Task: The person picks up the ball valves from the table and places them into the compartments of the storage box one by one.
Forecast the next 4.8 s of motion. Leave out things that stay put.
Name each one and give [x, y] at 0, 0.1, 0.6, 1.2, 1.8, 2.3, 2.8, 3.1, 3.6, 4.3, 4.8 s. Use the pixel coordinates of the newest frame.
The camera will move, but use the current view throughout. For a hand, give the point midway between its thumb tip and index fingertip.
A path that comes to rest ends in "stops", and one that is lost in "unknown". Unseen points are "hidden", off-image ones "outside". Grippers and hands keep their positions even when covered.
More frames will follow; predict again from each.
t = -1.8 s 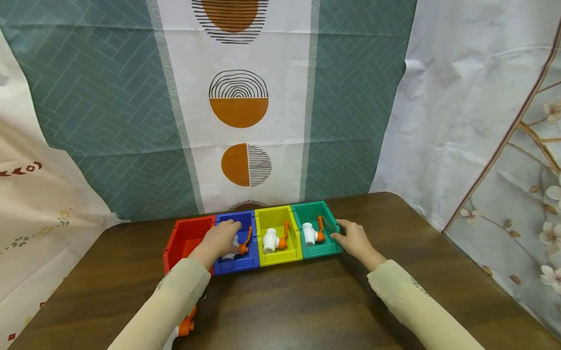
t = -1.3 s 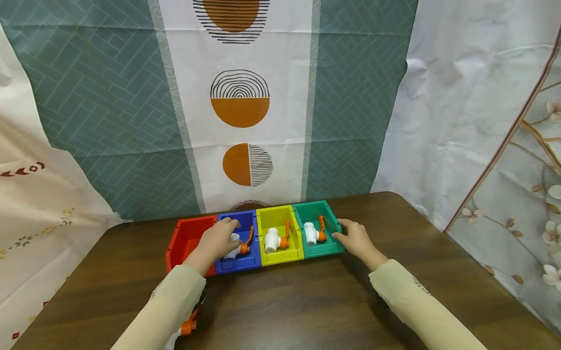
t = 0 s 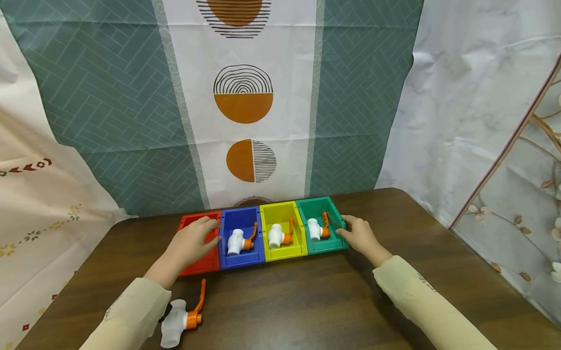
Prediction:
left hand: [217, 236] [214, 236] [205, 238] [201, 248] [199, 258] [198, 273] [202, 286] [199, 295] [194, 307] [183, 322] [179, 324]

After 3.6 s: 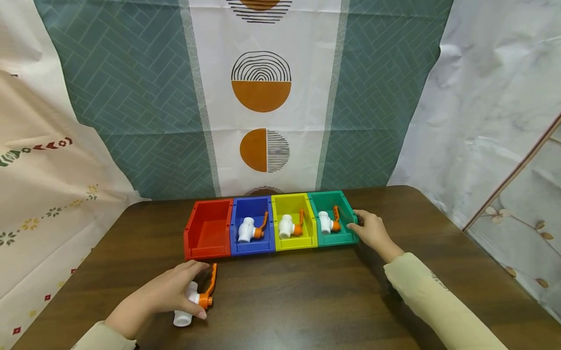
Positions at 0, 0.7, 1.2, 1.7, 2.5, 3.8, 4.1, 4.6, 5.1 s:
white ball valve with orange handle: [192, 302] [192, 302] [192, 302] [194, 300] [192, 300] [193, 302] [195, 300] [193, 295] [195, 288]
left hand: [206, 291] [196, 305] [192, 307] [192, 306] [191, 308] [189, 312] [191, 310] [191, 304] [193, 294]

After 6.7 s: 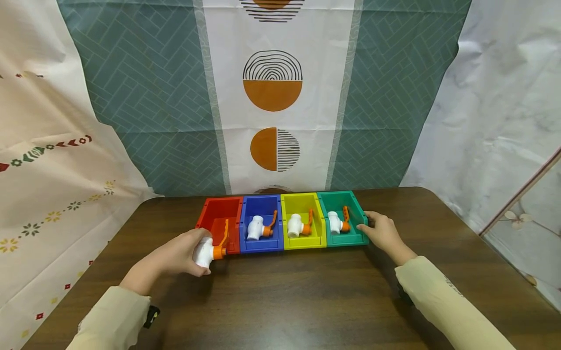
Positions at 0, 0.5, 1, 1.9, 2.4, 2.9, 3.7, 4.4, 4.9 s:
white ball valve with orange handle: [209, 252] [212, 243] [213, 237] [217, 230] [217, 232] [221, 229] stops
left hand: [207, 256] [211, 247] [210, 240] [213, 233] [213, 233] [217, 231] stops

